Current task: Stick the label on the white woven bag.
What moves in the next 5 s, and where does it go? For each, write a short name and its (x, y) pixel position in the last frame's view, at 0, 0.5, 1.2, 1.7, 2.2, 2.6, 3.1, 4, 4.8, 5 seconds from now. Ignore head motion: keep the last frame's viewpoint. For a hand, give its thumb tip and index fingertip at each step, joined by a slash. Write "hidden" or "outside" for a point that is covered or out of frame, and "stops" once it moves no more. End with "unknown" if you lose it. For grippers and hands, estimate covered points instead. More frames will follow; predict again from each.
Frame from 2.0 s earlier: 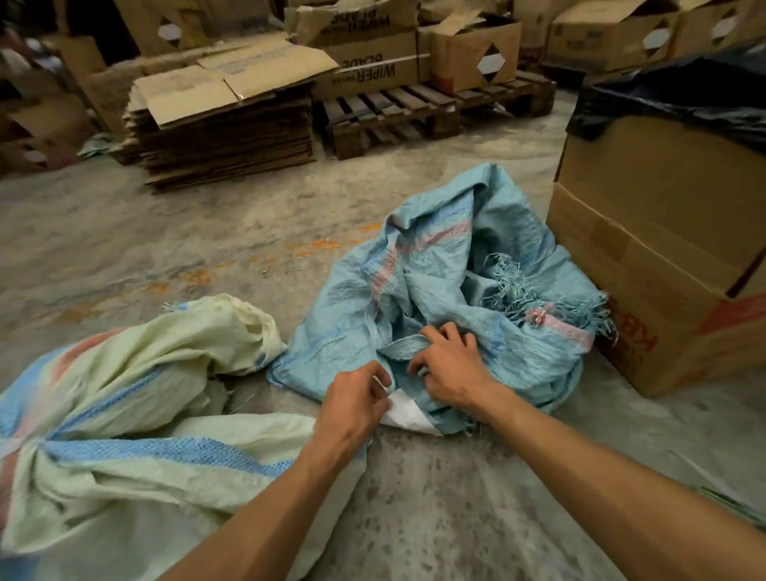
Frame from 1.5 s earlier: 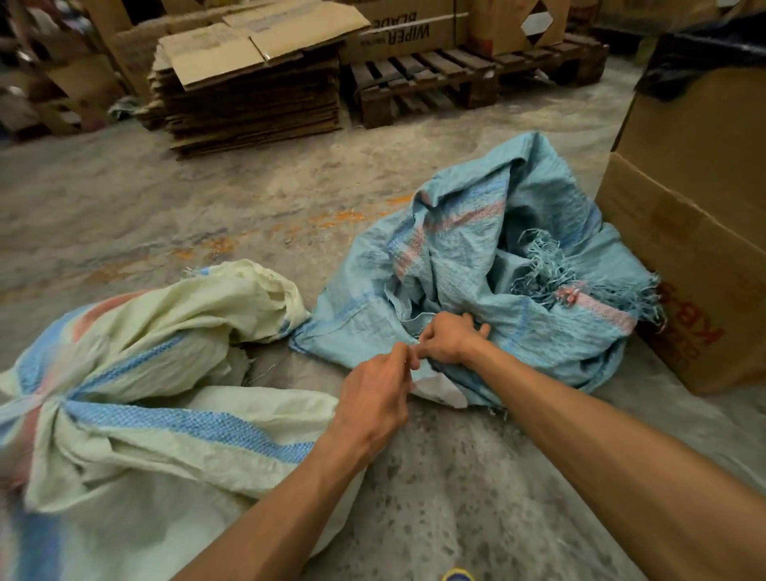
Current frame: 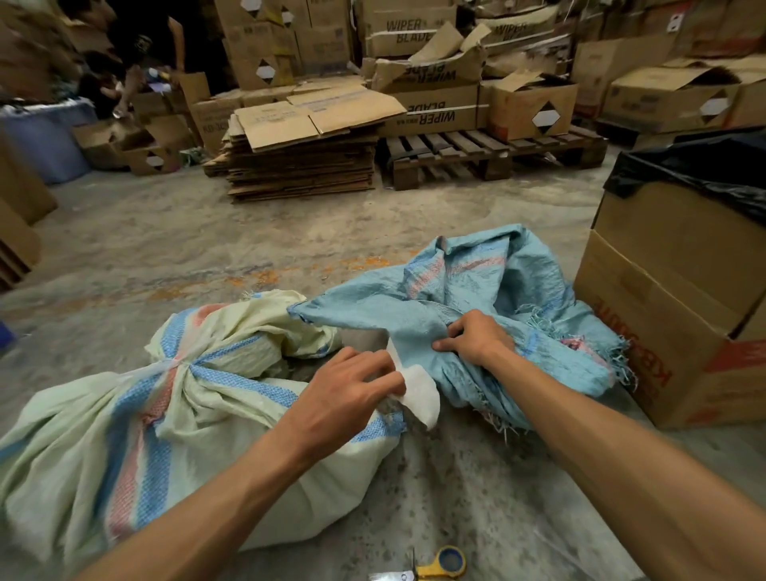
white paper label: (418, 393) (396, 348) (332, 402) (254, 527) (244, 445) (235, 452) (243, 456) (248, 446) (246, 450) (247, 436)
blue woven bag: (476, 321) (497, 325) (485, 340) stops
left hand: (382, 381)/(396, 389) (361, 331)/(364, 335) (291, 367)/(293, 344) (202, 426)/(232, 389) (192, 413)/(202, 392) (194, 425)/(206, 384) (218, 480)/(216, 403) (233, 491)/(213, 402) (210, 470)/(227, 409) (199, 416)/(202, 379)
right hand: (431, 346)/(456, 352) (449, 363)/(467, 363) (348, 360)/(348, 364) (258, 473)/(257, 461) (253, 396)/(260, 417) (245, 396)/(257, 423) (256, 410)/(274, 385) (261, 456)/(239, 413) (270, 431)/(260, 398) (290, 408)/(299, 360)

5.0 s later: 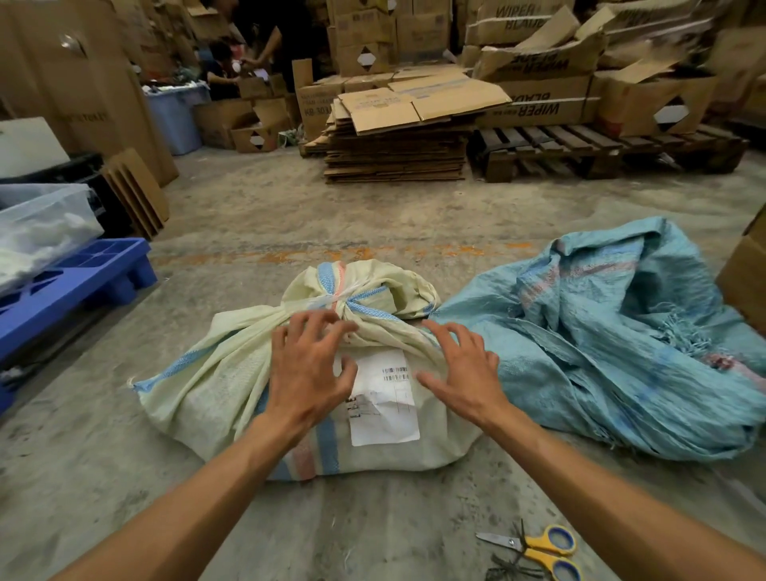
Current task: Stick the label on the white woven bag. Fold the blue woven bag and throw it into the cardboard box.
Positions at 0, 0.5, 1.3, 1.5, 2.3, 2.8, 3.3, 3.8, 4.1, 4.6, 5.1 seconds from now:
blue woven bag: (608, 335) (608, 335) (608, 335) (603, 340) (603, 350) (613, 357) (602, 281) (616, 245) (650, 222) (679, 180) (644, 179)
left hand: (351, 356)/(352, 325) (353, 328)/(346, 303) (575, 321)/(544, 300) (611, 298)/(546, 288) (584, 306)/(553, 278) (570, 274)/(567, 292) (505, 179)/(498, 185) (405, 166)/(405, 154) (356, 105)/(337, 99) outside outside
right hand: (417, 366)/(425, 325) (424, 369)/(419, 348) (688, 338)/(720, 331) (712, 340)/(737, 351) outside/(756, 378) (748, 346)/(748, 337) outside outside outside outside outside

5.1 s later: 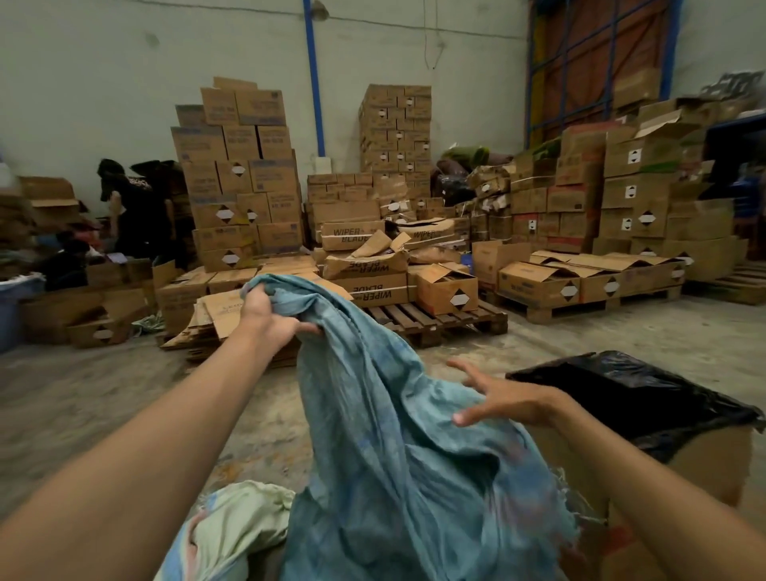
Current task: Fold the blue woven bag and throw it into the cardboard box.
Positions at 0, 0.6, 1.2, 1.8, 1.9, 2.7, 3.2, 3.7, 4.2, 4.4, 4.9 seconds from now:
blue woven bag: (407, 449) (360, 444) (395, 458) (391, 452) (400, 442) (389, 406) (378, 408) (386, 442) (373, 465) (360, 457) (349, 440)
left hand: (269, 283)/(294, 287) (276, 262)/(273, 265) (384, 446)/(361, 359) (363, 368)/(349, 358) (369, 374)/(366, 361) (332, 324)/(359, 328) (320, 316)/(341, 320) (372, 394)/(374, 324) (341, 380)/(340, 374) (344, 349)/(346, 365) (328, 344)/(342, 360)
right hand: (452, 425)/(445, 364) (414, 433)/(408, 429) (401, 392)/(384, 382) (450, 377)/(435, 373) (456, 340)/(439, 338) (407, 360)/(431, 351) (382, 381)/(378, 382) (387, 373)/(384, 377) (370, 419)/(398, 347) (365, 446)/(387, 361) (366, 402)/(370, 369)

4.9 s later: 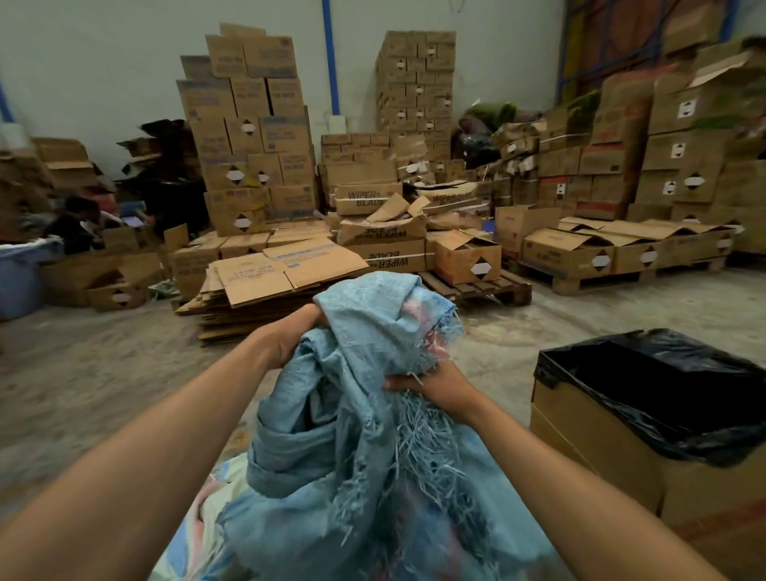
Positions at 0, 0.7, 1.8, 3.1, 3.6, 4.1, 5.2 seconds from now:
blue woven bag: (365, 431) (361, 423) (380, 391) (349, 465) (365, 466) (409, 449) (641, 342)
left hand: (341, 318)/(357, 337) (333, 313)/(341, 326) (372, 357)/(387, 366) (355, 349)/(347, 329) (329, 378)/(339, 388) (380, 347)/(380, 357) (562, 349)/(587, 366)
right hand: (385, 386)/(390, 348) (376, 384)/(373, 354) (388, 373)/(374, 388) (407, 435)/(404, 393) (390, 413)/(430, 355) (433, 388)/(449, 344) (637, 331)/(623, 334)

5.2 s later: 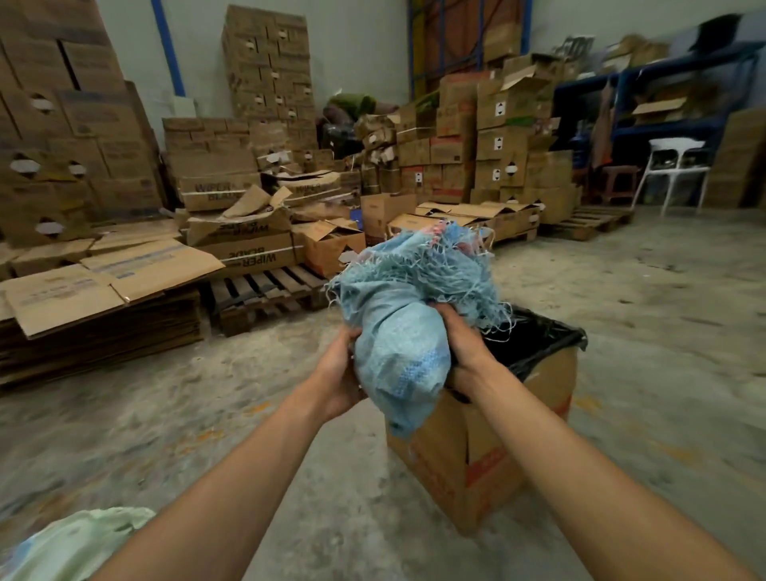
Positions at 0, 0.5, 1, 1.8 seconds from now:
blue woven bag: (413, 311) (478, 269) (450, 350) (443, 361)
left hand: (365, 328)/(389, 339) (455, 359)/(441, 352) (448, 370)/(437, 371) (445, 373)/(433, 361)
right hand: (420, 301)/(419, 305) (483, 274)/(491, 275) (453, 364)/(484, 338) (459, 382)/(456, 377)

